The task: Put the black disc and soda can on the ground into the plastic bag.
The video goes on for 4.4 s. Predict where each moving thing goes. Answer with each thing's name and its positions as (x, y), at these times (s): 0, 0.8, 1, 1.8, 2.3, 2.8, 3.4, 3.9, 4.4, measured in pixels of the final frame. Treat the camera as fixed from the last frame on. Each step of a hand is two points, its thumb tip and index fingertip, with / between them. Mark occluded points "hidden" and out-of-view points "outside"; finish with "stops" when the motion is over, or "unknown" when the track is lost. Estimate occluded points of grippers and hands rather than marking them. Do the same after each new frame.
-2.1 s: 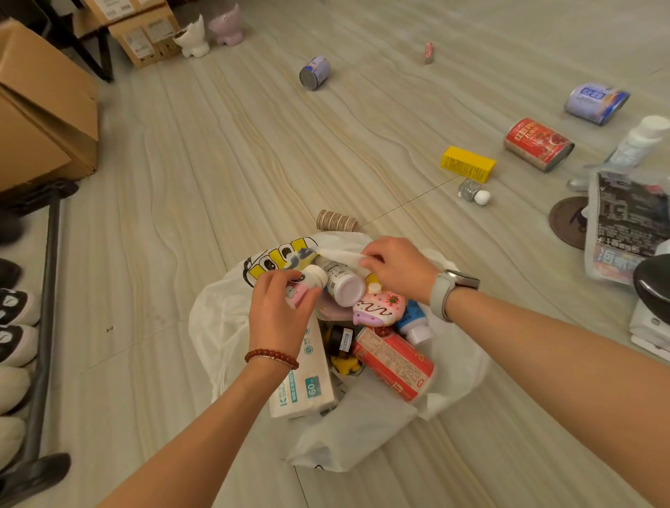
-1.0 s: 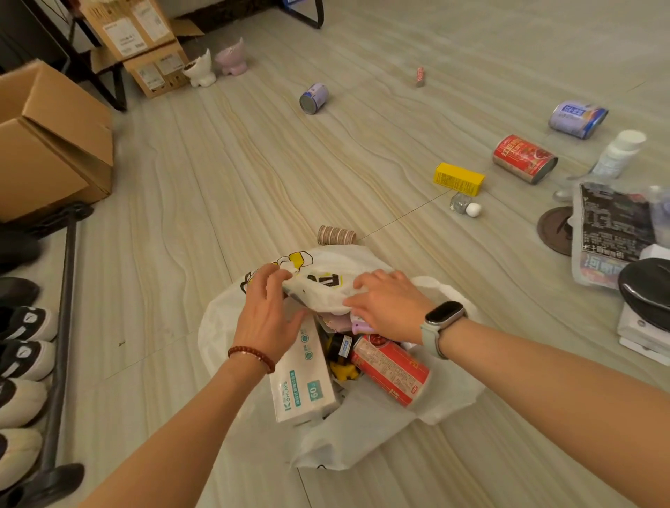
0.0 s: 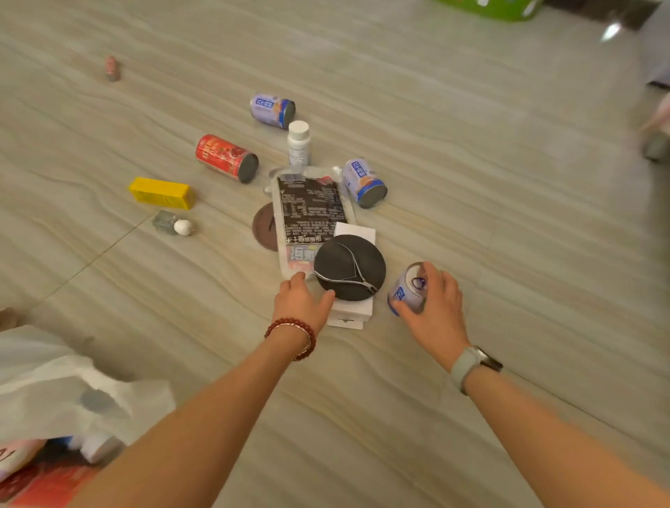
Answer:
white plastic bag with yellow cartoon print: (68, 408) (68, 408) (68, 408) (68, 408) (68, 408) (96, 446) (2, 493) outside outside
black disc with silver lines: (350, 267) (311, 269) (231, 320) outside outside stops
lavender and blue can: (411, 289) (417, 294) (361, 298) outside outside outside outside outside outside
left hand: (331, 290)/(302, 271) (311, 261)/(279, 234) (217, 301)/(202, 268) outside outside outside outside outside outside
right hand: (397, 300)/(423, 261) (394, 301)/(427, 266) (338, 312)/(376, 256) outside outside outside outside outside outside

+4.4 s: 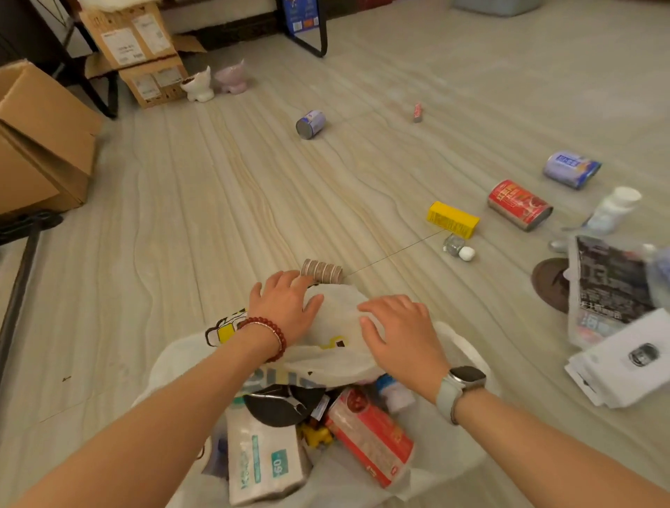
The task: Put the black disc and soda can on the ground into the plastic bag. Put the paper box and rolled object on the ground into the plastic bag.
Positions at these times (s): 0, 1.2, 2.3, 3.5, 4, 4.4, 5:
brown roll wound with string: (322, 272) (407, 278) (296, 383) (177, 497) outside outside (226, 457)
white smart band box: (626, 359) (626, 359) (421, 374) (294, 452) (238, 436) (208, 417) (203, 405)
left hand: (318, 291)/(312, 272) (425, 288)/(421, 271) (317, 374)/(303, 350) (210, 477)/(215, 416) outside/(134, 441) (145, 496)/(139, 429) (210, 448)/(222, 410)
right hand: (363, 313)/(352, 298) (462, 325)/(454, 329) (470, 461)/(454, 389) outside/(323, 470) (275, 479)/(281, 435) (250, 460)/(235, 402) (345, 392)/(328, 344)

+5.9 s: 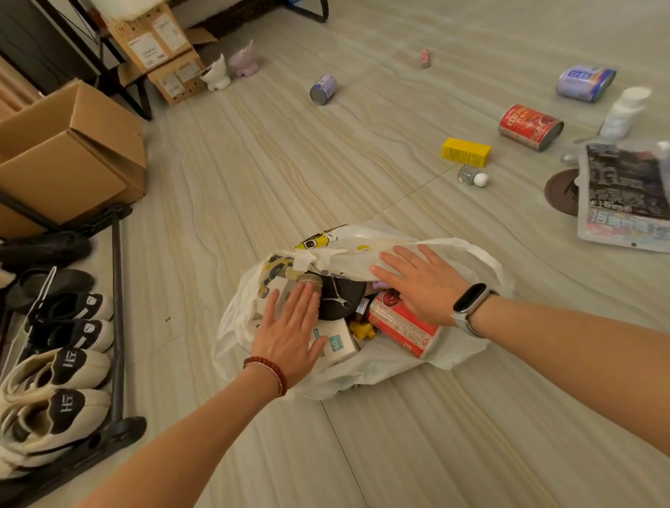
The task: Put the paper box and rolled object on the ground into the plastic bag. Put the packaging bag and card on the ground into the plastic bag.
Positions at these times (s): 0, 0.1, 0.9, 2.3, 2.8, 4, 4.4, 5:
brown roll wound with string: (309, 286) (307, 278) (288, 279) stops
black and silver snack packet: (625, 195) (625, 195) (625, 195) outside outside (397, 199) (401, 225) (413, 318)
round brown coaster with black back: (562, 192) (562, 192) (562, 192) (562, 192) (578, 194) (351, 320) (303, 298) (313, 305)
left hand: (324, 331)/(309, 291) (320, 314)/(308, 273) (443, 261)/(442, 241) (563, 216)/(545, 189) (591, 196)/(577, 198) (333, 290)/(339, 286) (277, 302)/(279, 296) (288, 262)/(265, 217)
right hand: (401, 287)/(369, 260) (402, 287)/(371, 261) (512, 242)/(497, 229) outside outside (480, 164)/(463, 129) (463, 198)/(437, 166) (443, 279)/(428, 275)

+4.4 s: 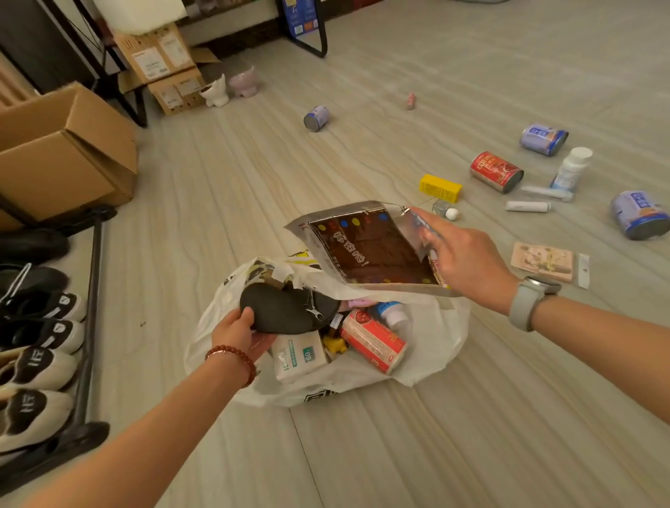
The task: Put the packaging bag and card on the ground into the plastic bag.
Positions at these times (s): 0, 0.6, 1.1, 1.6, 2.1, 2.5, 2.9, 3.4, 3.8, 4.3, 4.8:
white plastic bag with yellow cartoon print: (325, 335) (325, 335) (331, 322) (335, 322) (339, 319) (303, 320) stops
black and silver snack packet: (372, 248) (377, 331) (345, 309) (335, 299) (337, 285) (380, 274) stops
pink illustrated card pack: (549, 263) (549, 263) (549, 263) (549, 263) (549, 263) (549, 263) (549, 263) (549, 263) (527, 283) (528, 281) (484, 239)
small clear bottle with round white cap: (445, 211) (445, 211) (445, 211) (445, 211) (445, 211) (445, 211) (445, 211) (445, 211) (445, 211) (459, 219) (397, 242)
left hand: (255, 311)/(257, 306) (269, 275)/(251, 232) (268, 232)/(274, 249) (272, 237)/(270, 236) (288, 256)/(278, 240) (364, 259)/(356, 238) (487, 271)/(487, 246) (469, 240)/(467, 218) (436, 220)/(449, 200) (467, 224)/(465, 216) (410, 249)/(406, 222)
right hand: (426, 230)/(405, 201) (406, 299)/(395, 294) (384, 295)/(370, 295) (369, 313)/(368, 303) (351, 322)/(365, 282) (414, 300)/(396, 283) (566, 299)/(569, 283) (523, 270)/(540, 247) (528, 274)/(538, 264) (523, 273)/(543, 264) (486, 233)/(491, 231)

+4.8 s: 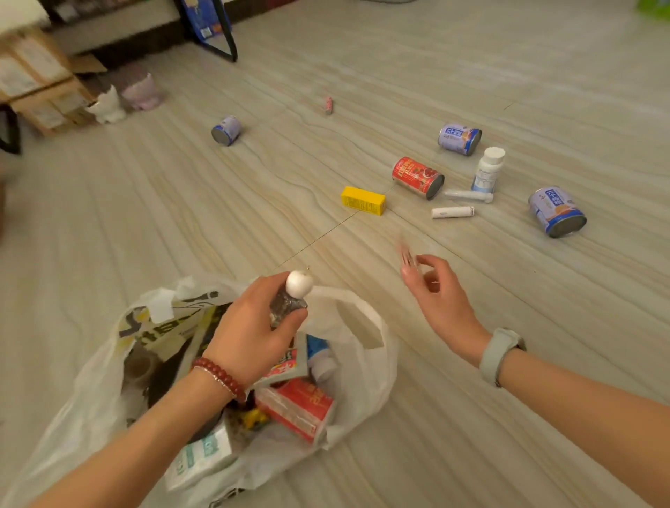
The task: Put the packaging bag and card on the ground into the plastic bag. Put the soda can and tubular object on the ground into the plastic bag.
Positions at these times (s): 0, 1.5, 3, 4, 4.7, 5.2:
pink illustrated card pack: (409, 259) hidden hidden hidden hidden (269, 318)
lavender and blue can: (556, 211) (556, 211) (556, 211) (543, 150) (271, 258) (196, 262)
short white tube: (452, 213) (452, 213) (452, 213) (459, 181) (187, 373) (202, 343)
left hand: (309, 304)/(301, 268) (418, 162)/(387, 107) (498, 98)/(475, 112) (464, 203)/(460, 214) (232, 401)/(247, 428) (259, 376)/(268, 396)
right hand: (401, 266)/(408, 259) outside/(643, 163) (597, 81)/(594, 94) (523, 157)/(518, 159) (248, 271)/(284, 264) (188, 270)/(233, 249)

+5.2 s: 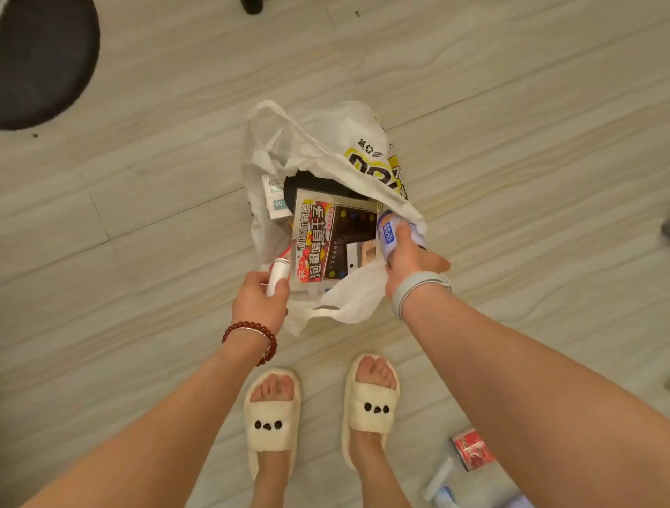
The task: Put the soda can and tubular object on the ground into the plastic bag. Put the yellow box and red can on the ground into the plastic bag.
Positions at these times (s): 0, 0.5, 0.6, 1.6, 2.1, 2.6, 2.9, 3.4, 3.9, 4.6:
white plastic bag with yellow cartoon print: (330, 209) (327, 209) (327, 206) (324, 210) (333, 214) (354, 215) (343, 221) (340, 238) stops
lavender and blue can: (398, 235) (399, 216) (399, 216) (411, 263) (411, 263) (411, 263) hidden hidden hidden hidden
short white tube: (278, 277) (350, 223) (357, 221) (391, 266) (420, 305) (420, 305) hidden hidden hidden hidden
red can: (473, 448) (473, 448) (473, 448) (473, 448) (473, 448) (473, 448) (473, 448) (473, 448) (476, 440) (483, 408)
left hand: (282, 278)/(274, 275) (341, 237)/(330, 220) (344, 236)/(329, 213) (373, 261)/(362, 240) (385, 310)/(375, 320) (368, 336)/(353, 338) (335, 348)/(336, 327) (424, 486)/(421, 443) (487, 403)/(489, 372) (484, 404)/(521, 373)
right hand: (399, 221)/(420, 256) (390, 220)/(417, 210) (392, 224)/(417, 203) (436, 238)/(430, 245) (468, 237)/(458, 232) (529, 278)/(505, 268) (483, 330)/(474, 302) outside (498, 432)/(521, 436) (496, 403)/(530, 392)

